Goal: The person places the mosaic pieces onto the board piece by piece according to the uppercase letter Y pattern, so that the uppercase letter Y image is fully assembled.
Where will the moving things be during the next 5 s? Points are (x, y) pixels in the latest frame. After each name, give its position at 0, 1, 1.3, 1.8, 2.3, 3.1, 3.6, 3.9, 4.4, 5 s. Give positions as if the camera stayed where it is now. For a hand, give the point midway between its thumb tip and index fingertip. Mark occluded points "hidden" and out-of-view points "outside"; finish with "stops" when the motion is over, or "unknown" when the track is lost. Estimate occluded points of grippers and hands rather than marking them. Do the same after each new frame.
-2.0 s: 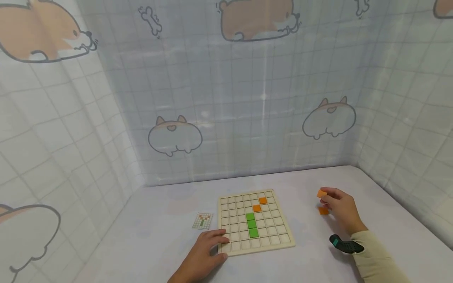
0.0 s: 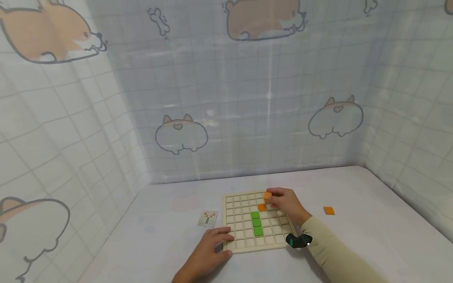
orange square mosaic tile: (268, 195) (253, 197) (251, 199) (249, 202) (247, 205) (247, 207) stops
right hand: (262, 196) (246, 197) (245, 200) (242, 204) (240, 206) stops

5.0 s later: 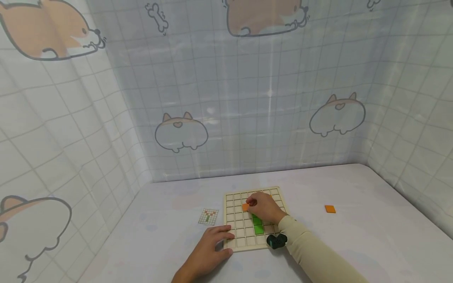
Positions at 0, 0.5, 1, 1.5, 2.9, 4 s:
right hand: (241, 208) (241, 207) (250, 200) (268, 198) (325, 193) (326, 212)

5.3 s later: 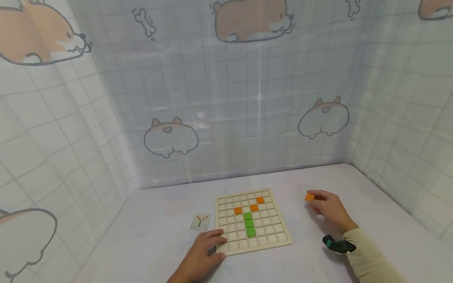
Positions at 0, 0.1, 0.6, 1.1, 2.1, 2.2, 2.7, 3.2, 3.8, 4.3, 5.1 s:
orange square mosaic tile: (309, 197) (307, 197) (284, 198) (262, 195) (242, 198) (240, 198) (236, 197) (232, 201) (231, 203) stops
right hand: (304, 198) (300, 199) (279, 199) (256, 196) (236, 197) (235, 198) (229, 198) (225, 202) (224, 204) stops

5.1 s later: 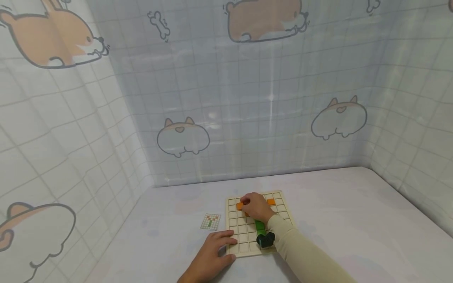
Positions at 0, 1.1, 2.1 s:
right hand: (235, 207) (235, 205) (255, 204)

